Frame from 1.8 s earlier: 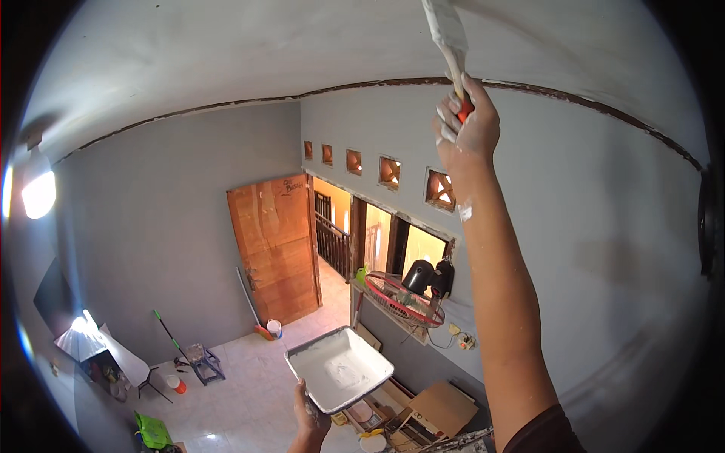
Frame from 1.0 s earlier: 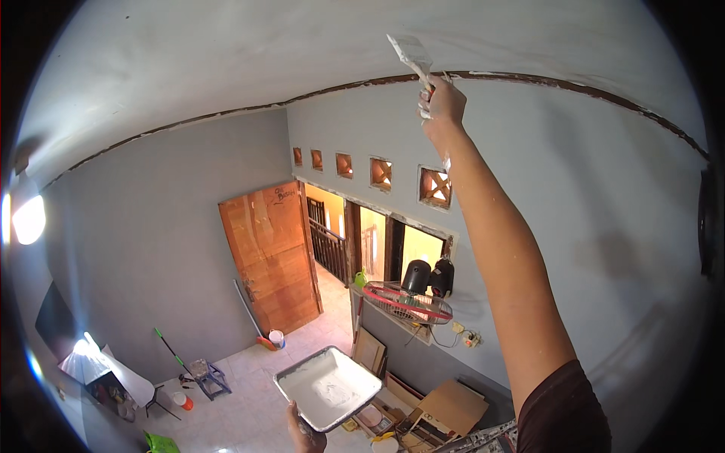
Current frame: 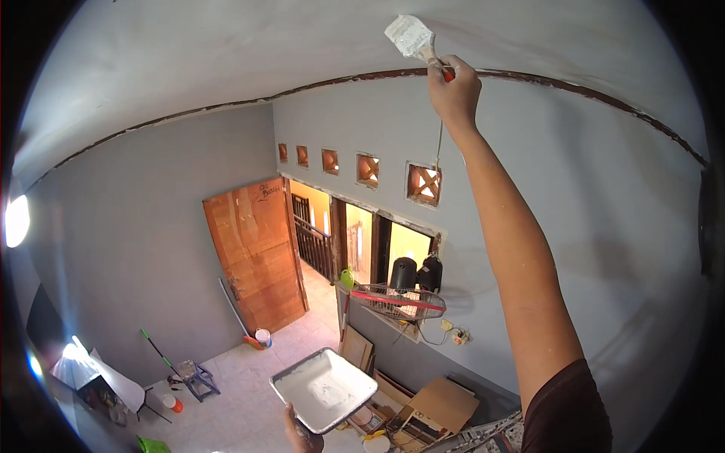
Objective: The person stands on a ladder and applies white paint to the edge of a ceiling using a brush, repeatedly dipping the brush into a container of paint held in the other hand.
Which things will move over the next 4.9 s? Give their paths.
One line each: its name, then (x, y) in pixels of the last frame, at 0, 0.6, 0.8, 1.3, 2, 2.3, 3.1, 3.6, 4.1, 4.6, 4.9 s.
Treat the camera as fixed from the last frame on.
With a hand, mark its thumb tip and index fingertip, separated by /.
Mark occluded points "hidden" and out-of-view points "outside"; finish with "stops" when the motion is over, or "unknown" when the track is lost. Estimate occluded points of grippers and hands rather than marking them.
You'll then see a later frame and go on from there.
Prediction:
paintbrush with orange-tipped handle: (425, 51) (420, 44) (443, 43) (419, 51) (522, 26) (569, 43) (416, 55) (400, 59) (435, 33) (411, 31) (326, 65)
square tray of white paint: (324, 390) (321, 388) (321, 388) (316, 389) (319, 391) (323, 392) (297, 397) (304, 392) (288, 391) (295, 393) (294, 389)
left hand: (296, 409)/(302, 397) (293, 407)/(300, 395) (294, 408)/(303, 396) (289, 411)/(296, 398) (289, 411)/(298, 395) (295, 412)/(304, 397) (274, 420)/(272, 407) (280, 414)/(278, 402) (271, 424)/(265, 408) (274, 418)/(275, 403) (265, 417)/(271, 399)
right hand: (434, 64)/(439, 69) (431, 53)/(437, 63) (451, 55)/(454, 63) (433, 61)/(432, 66) (547, 53)/(531, 56) (582, 80)/(568, 80) (424, 68)/(419, 77) (401, 72)/(401, 82) (443, 37)/(440, 57) (412, 49)/(399, 68) (339, 76)/(332, 100)

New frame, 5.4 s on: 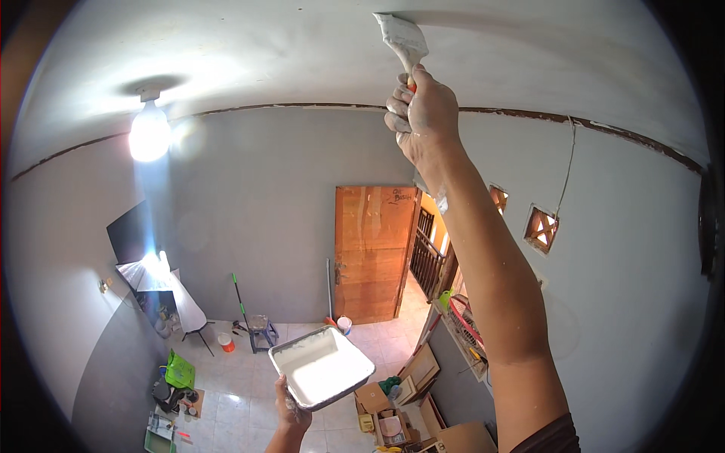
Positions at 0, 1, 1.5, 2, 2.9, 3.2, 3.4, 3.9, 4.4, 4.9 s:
paintbrush with orange-tipped handle: (408, 57) (452, 57) (510, 117) (433, 40) (440, 381) (442, 411) (461, 418) outside hidden outside
square tray of white paint: (322, 367) (324, 367) (328, 368) (325, 365) (385, 385) (400, 403) (410, 410) outside outside outside
left hand: (281, 377)/(298, 365) (283, 379)/(299, 366) (286, 378)/(304, 365) (282, 375)/(299, 363) (327, 376)/(354, 375) (344, 386)/(373, 389) (357, 388)/(370, 399) (445, 452)/outside outside outside
right hand: (414, 67)/(405, 81) (460, 62)/(450, 76) (521, 129)/(514, 143) (439, 46)/(429, 65) (461, 377)/(467, 383) (470, 403)/(471, 406) (505, 408)/(498, 407) outside unknown

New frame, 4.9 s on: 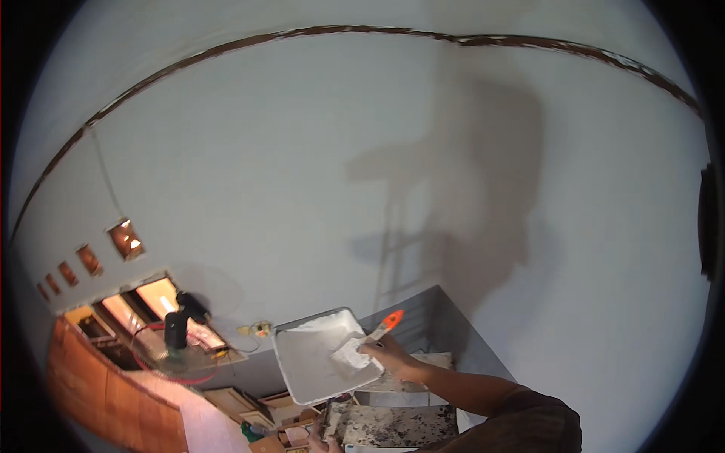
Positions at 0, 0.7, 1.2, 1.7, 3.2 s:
paintbrush with orange-tipped handle: (370, 340) (379, 329) (395, 325) (406, 317) (442, 309)
square tray of white paint: (327, 357) (341, 330) (346, 326) (365, 316) (401, 306)
left hand: (333, 436)/(322, 420) (315, 432)/(304, 418) (329, 442)/(310, 423) (341, 436)/(331, 432) (349, 442)/(333, 433)
right hand: (358, 349)/(359, 347) (368, 336)/(371, 336) (382, 330)/(386, 326) (396, 321)/(400, 312) (439, 328)/(442, 308)

